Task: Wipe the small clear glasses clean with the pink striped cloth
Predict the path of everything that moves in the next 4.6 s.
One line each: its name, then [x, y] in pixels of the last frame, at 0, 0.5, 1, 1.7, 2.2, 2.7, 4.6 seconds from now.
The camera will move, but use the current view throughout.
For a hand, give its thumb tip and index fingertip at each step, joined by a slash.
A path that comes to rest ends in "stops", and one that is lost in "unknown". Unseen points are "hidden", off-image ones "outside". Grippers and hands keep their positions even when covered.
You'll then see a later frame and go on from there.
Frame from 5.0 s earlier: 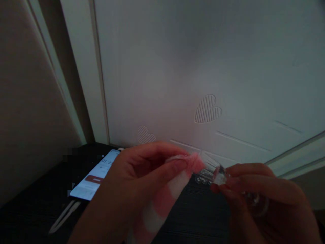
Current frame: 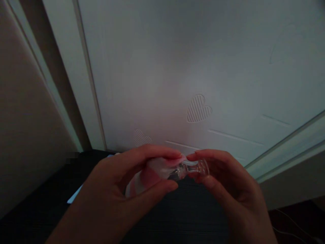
pink and white striped cloth: hidden [157, 188] [160, 202] [171, 197] [184, 195] [169, 205] [160, 210]
small clear stemmed glass: [184, 170] [182, 179] [168, 163] [156, 146] [147, 161] [160, 174] [160, 171]
right hand: [199, 176]/[199, 157] [196, 181]/[198, 163] [182, 178]/[182, 165] [196, 173]/[193, 179] [208, 163]/[203, 165] [193, 175]/[189, 176] [184, 170]/[181, 171]

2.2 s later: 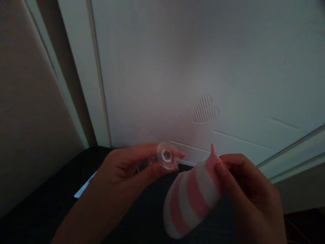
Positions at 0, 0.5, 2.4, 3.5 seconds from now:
pink and white striped cloth: [192, 197] [178, 207] [169, 211] [175, 194]
small clear stemmed glass: [156, 161] [168, 175] [168, 171] [170, 160]
left hand: [173, 159]/[179, 162] [183, 174]/[186, 175] [175, 160]/[179, 159] [175, 161]/[173, 153]
right hand: [217, 165]/[211, 168] [202, 177]/[198, 178] [193, 171]/[189, 172] [178, 181]/[173, 154]

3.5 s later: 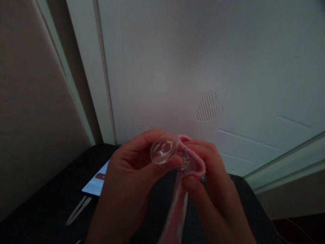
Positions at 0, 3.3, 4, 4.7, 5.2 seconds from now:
pink and white striped cloth: [180, 190] [183, 185] [187, 182] [194, 179] [196, 181]
small clear stemmed glass: [175, 156] [173, 165] [172, 158] [177, 157] [172, 149]
left hand: [180, 157]/[178, 148] [174, 170]/[186, 160] [172, 159]/[176, 161] [175, 158]/[173, 162] [170, 153]/[167, 153]
right hand: [184, 177]/[178, 150] [190, 171]/[189, 173] [188, 165]/[182, 165] [189, 168]/[186, 169] unknown

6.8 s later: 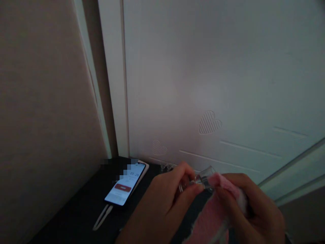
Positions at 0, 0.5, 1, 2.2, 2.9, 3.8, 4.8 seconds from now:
pink and white striped cloth: [213, 213] [213, 217] [221, 223] [216, 208] [206, 210] [204, 227] [208, 220]
small clear stemmed glass: [200, 180] [199, 173] [207, 177] [207, 177] [197, 169] [191, 193] [180, 186]
left hand: [199, 184]/[200, 188] [190, 177]/[190, 174] [202, 192]/[193, 162] [201, 192]/[201, 171] [190, 177]/[190, 162] [195, 176]/[191, 163] [194, 178]/[187, 157]
right hand: [220, 186]/[214, 182] [220, 180]/[214, 180] [230, 182]/[224, 182] [227, 182]/[222, 176] [211, 178]/[208, 177] [209, 198]/[206, 198] [225, 186]/[213, 191]

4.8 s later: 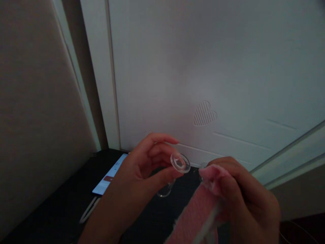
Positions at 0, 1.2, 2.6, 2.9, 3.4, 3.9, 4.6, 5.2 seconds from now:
pink and white striped cloth: [201, 210] [206, 214] [210, 219] [208, 219] [209, 217] [208, 219] [214, 212] [216, 215]
small clear stemmed glass: [172, 175] [184, 177] [186, 183] [187, 182] [186, 183] [189, 178] [198, 171] [201, 174]
left hand: [187, 167]/[180, 145] [195, 182]/[197, 177] [200, 187]/[203, 179] [197, 184]/[201, 166] [190, 172]/[194, 164] [189, 163]/[189, 150] [193, 163]/[184, 156] [189, 172]/[184, 164]
right hand: [220, 175]/[207, 179] [205, 186]/[207, 191] [214, 187]/[211, 190] [211, 187]/[206, 184] [211, 186]/[205, 187] [208, 192]/[202, 194] [221, 183]/[226, 187] [237, 174]/[236, 179]

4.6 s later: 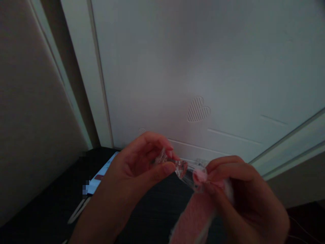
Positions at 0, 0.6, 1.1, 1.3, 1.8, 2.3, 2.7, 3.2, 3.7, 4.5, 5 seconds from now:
pink and white striped cloth: [198, 210] [201, 213] [231, 208] [238, 207] [237, 216] [258, 225] [270, 226] [275, 224] [261, 229] [208, 203] outside
small clear stemmed glass: [180, 168] [183, 171] [171, 170] [170, 172] hidden [205, 175] [202, 166] [202, 167] [205, 174] hidden hidden
small clear stemmed glass: hidden hidden hidden hidden hidden [158, 157] [158, 157] [158, 157] [162, 159] [177, 164] [172, 186]
left hand: [179, 159]/[170, 153] [177, 169]/[171, 161] [171, 163]/[163, 157] [170, 165]/[162, 159] [182, 159]/[176, 161] [187, 161]/[187, 162] [191, 163]/[189, 163] [193, 169]/[193, 163] [163, 153]/[164, 146] [175, 158]/[177, 144] [183, 198]/[186, 165]
right hand: [208, 179]/[212, 184] [225, 170]/[222, 175] [242, 175]/[243, 170] [246, 170]/[245, 167] [251, 179]/[250, 175] [277, 187]/[273, 183] [290, 188]/[284, 184] [299, 191]/[289, 186] [288, 187]/[279, 184] [234, 170]/[229, 169] [193, 208]/[187, 220]

